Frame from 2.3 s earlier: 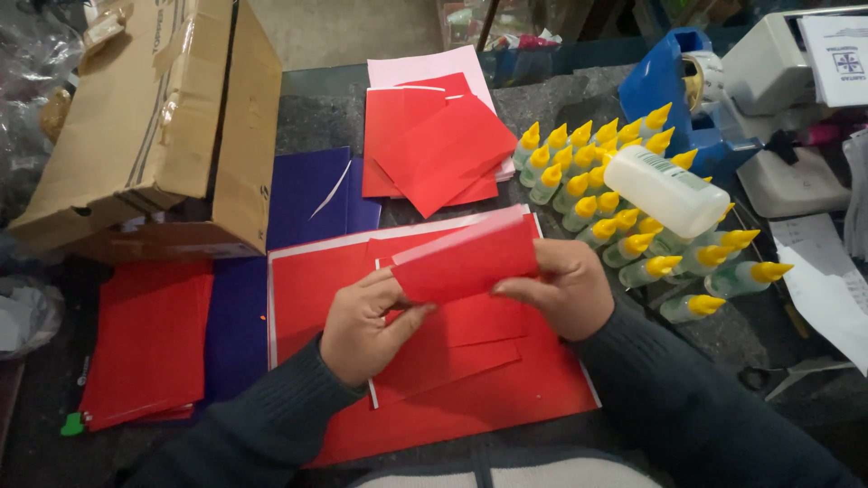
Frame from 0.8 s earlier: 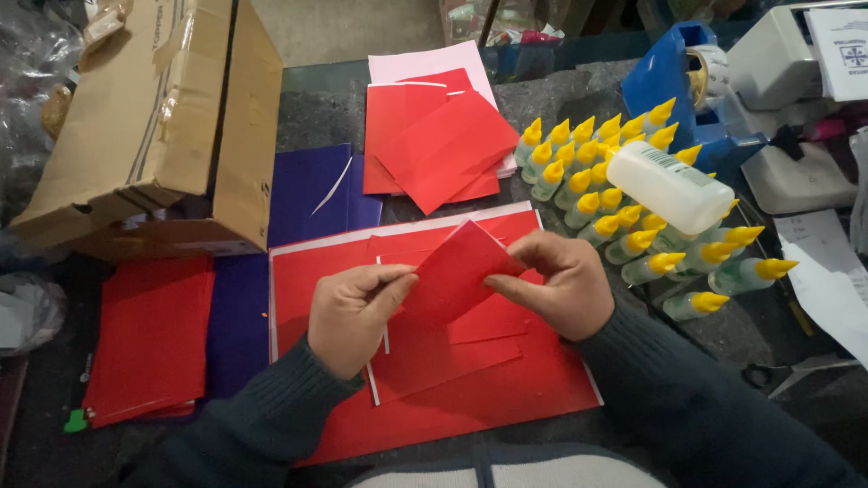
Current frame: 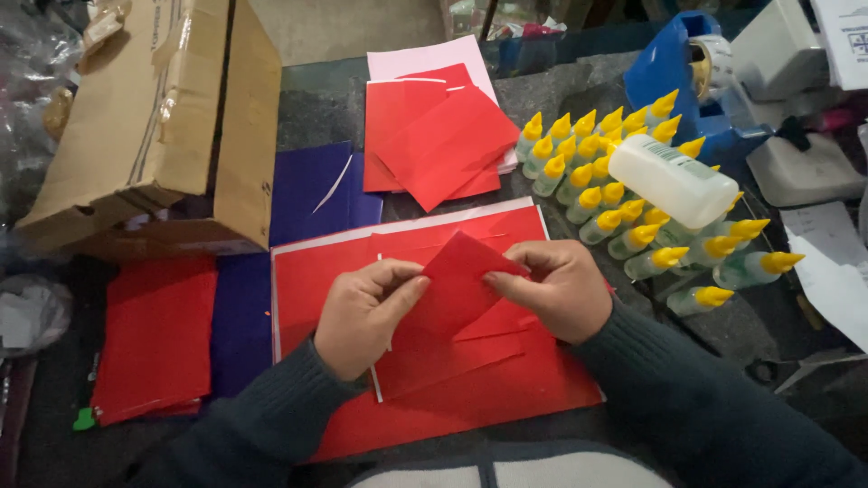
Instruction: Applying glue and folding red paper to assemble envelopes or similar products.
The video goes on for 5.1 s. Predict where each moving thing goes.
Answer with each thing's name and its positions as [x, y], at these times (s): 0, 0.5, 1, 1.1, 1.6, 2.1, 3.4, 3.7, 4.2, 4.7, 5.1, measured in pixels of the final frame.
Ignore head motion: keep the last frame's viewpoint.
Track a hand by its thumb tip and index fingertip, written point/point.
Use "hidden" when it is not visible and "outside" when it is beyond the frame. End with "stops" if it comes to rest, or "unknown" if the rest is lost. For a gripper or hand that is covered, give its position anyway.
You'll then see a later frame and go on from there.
small red paper with pale pink back: [461, 283] [457, 290] [455, 287] [455, 286] [454, 274] [455, 270] stops
left hand: [420, 284]/[428, 283] [424, 284]/[437, 283] [420, 285]/[434, 280] [420, 284]/[433, 278] [412, 279]/[429, 276] [413, 271]/[429, 258] [445, 300]/[427, 299] [445, 301]/[426, 300] [459, 320]/[458, 279] [488, 389]/[496, 311] [478, 395]/[494, 318]
right hand: [492, 280]/[493, 283] [497, 273]/[495, 278] [500, 274]/[494, 273] [503, 269]/[495, 271] [515, 260]/[504, 262] [523, 254]/[514, 205] [513, 297]/[528, 291] stops

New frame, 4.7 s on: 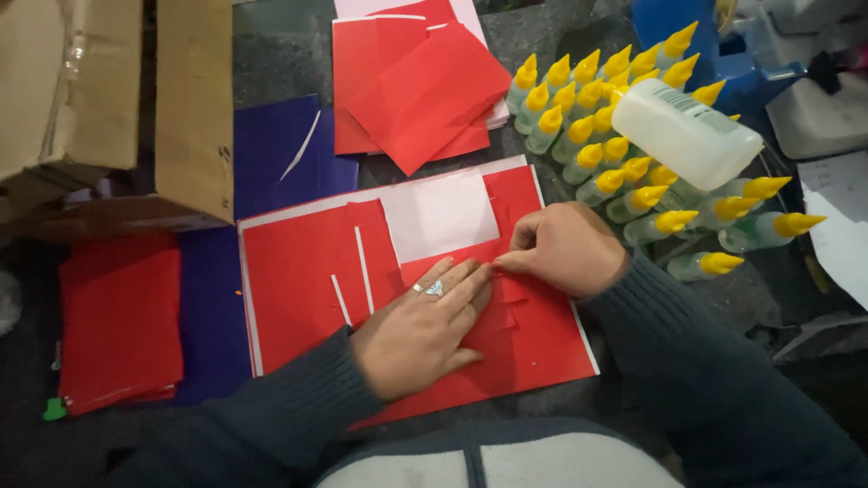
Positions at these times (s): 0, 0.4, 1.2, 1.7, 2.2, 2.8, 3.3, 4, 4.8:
left hand: [479, 363]/[486, 280] [468, 370]/[484, 287] [400, 346]/[404, 301] [390, 319]/[396, 304] [415, 297]/[402, 280] [408, 279]/[402, 283] [418, 296]/[410, 273] [412, 304]/[378, 310] [419, 314]/[405, 286]
right hand: [501, 262]/[519, 256] [501, 263]/[521, 254] [502, 265]/[523, 258] [504, 264]/[523, 259] [507, 264]/[527, 258] [500, 256]/[495, 239] [497, 260]/[501, 252] [499, 261]/[505, 250] [503, 260]/[510, 251]

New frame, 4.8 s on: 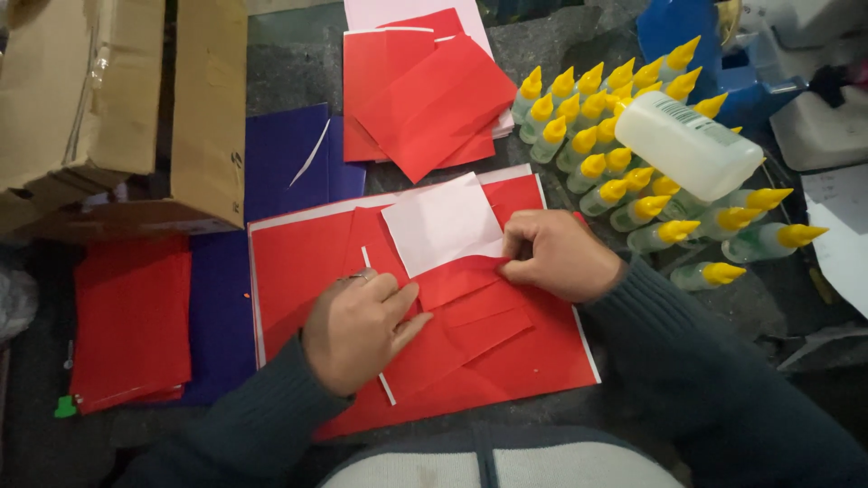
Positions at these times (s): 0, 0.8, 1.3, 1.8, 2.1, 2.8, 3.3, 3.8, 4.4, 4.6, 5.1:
small red paper with pale pink back: [449, 239] [449, 239] [471, 226] [492, 252] [489, 259] [491, 262] [490, 261] [492, 257] [502, 262] [504, 259] [500, 266]
left hand: [423, 323]/[410, 294] [430, 331]/[422, 321] [435, 329]/[413, 331] [451, 344]/[451, 310] [455, 330]/[446, 313] [464, 318]/[456, 282] [466, 313]/[462, 270] [470, 314]/[472, 272] [476, 334]/[476, 282] [477, 337]/[479, 282] [472, 333]/[499, 283]
right hand: [507, 271]/[514, 261] [507, 268]/[513, 261] [502, 275]/[519, 273] [525, 225]/[531, 221] [519, 237]/[537, 215] [535, 228]/[509, 197] [542, 215]/[523, 184] [538, 290]/[564, 275] [539, 285]/[571, 275] [541, 281]/[565, 274] [539, 270]/[552, 240]

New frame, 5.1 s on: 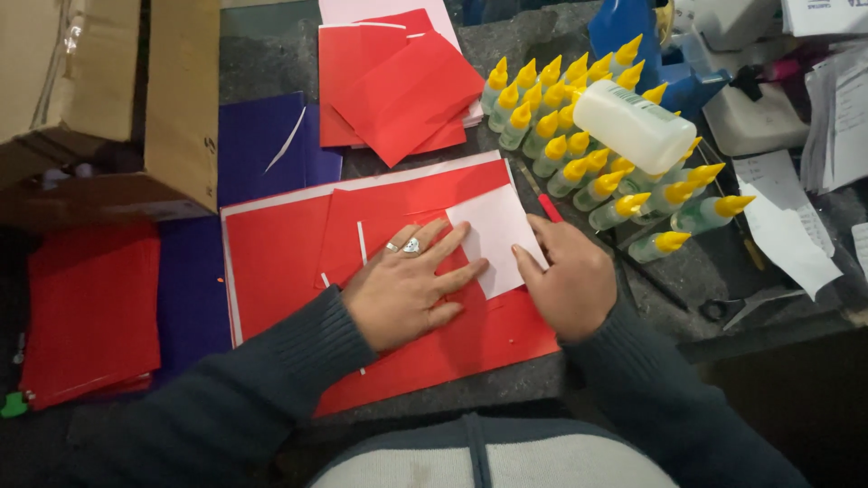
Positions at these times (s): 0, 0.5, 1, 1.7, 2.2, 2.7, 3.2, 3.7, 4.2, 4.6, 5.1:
small red paper with pale pink back: [483, 245] [464, 251] [463, 253] [465, 255] [466, 255] stops
left hand: [458, 310]/[482, 260] [458, 319]/[453, 268] [456, 318]/[450, 271] [460, 314]/[453, 263] [460, 316]/[452, 266] [461, 315]/[453, 248] [460, 318]/[463, 264] [458, 317]/[464, 266] [461, 316]/[464, 265] [460, 313]/[463, 262] [459, 313]/[457, 264]
right hand: [518, 248]/[529, 220] [493, 287]/[477, 245] [487, 310]/[473, 248] [483, 312]/[472, 253] [485, 313]/[474, 253] [491, 320]/[474, 250] [492, 317]/[478, 255] [485, 316]/[483, 229] [488, 337]/[493, 244] [523, 389]/[525, 304] [618, 284]/[628, 281]

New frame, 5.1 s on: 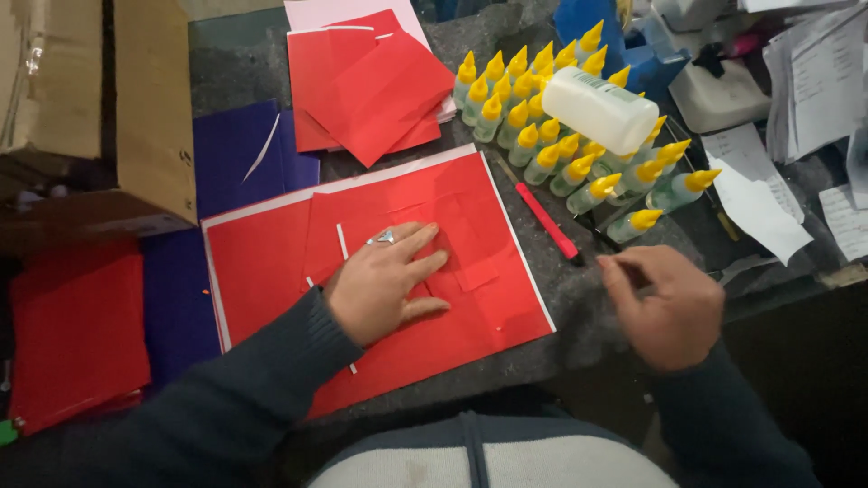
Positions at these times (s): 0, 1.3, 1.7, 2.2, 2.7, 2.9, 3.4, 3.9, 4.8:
small red paper with pale pink back: [453, 247] [450, 264] [422, 248] [422, 252] [429, 248] stops
small clear glue bottle with yellow cap: [633, 225] [623, 249] [600, 219] [541, 213] [504, 195] [495, 196] [488, 200] [486, 208] [531, 178]
left hand: [444, 307]/[439, 257] [428, 278]/[438, 237] [399, 234]/[382, 235] [394, 251]/[390, 229] stops
right hand: [600, 266]/[609, 262] [607, 259]/[621, 225] [610, 233]/[592, 191] [549, 227]/[543, 191] [511, 206]/[501, 191] [502, 202]/[494, 192] [496, 203]/[499, 200] [488, 220]/[487, 203] [536, 206]/[538, 170]

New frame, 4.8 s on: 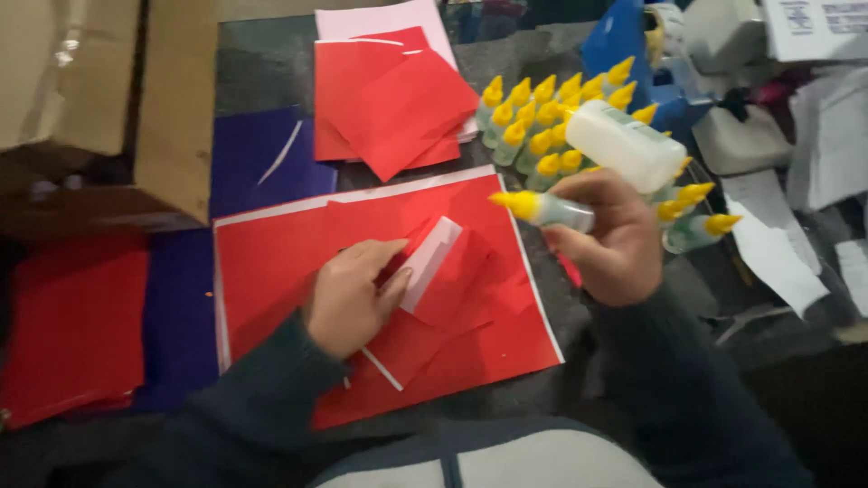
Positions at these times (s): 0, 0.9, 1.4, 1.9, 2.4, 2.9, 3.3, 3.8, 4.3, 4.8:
small clear glue bottle with yellow cap: [545, 210] [709, 248] [692, 260] [690, 262] hidden hidden hidden [679, 265] stops
large white glue bottle: [625, 145] [625, 145] [625, 145] [625, 145] [625, 145] [659, 124] [666, 140] [522, 190] [510, 191] [504, 193]
right hand: [547, 236]/[551, 202] [702, 279]/[723, 251] [676, 275]/[708, 235] [670, 275]/[702, 252] [611, 191]/[691, 124] [632, 156]/[693, 110] [682, 164]/[694, 113] [520, 212]/[539, 165] [506, 211]/[526, 169] [498, 213]/[521, 171]

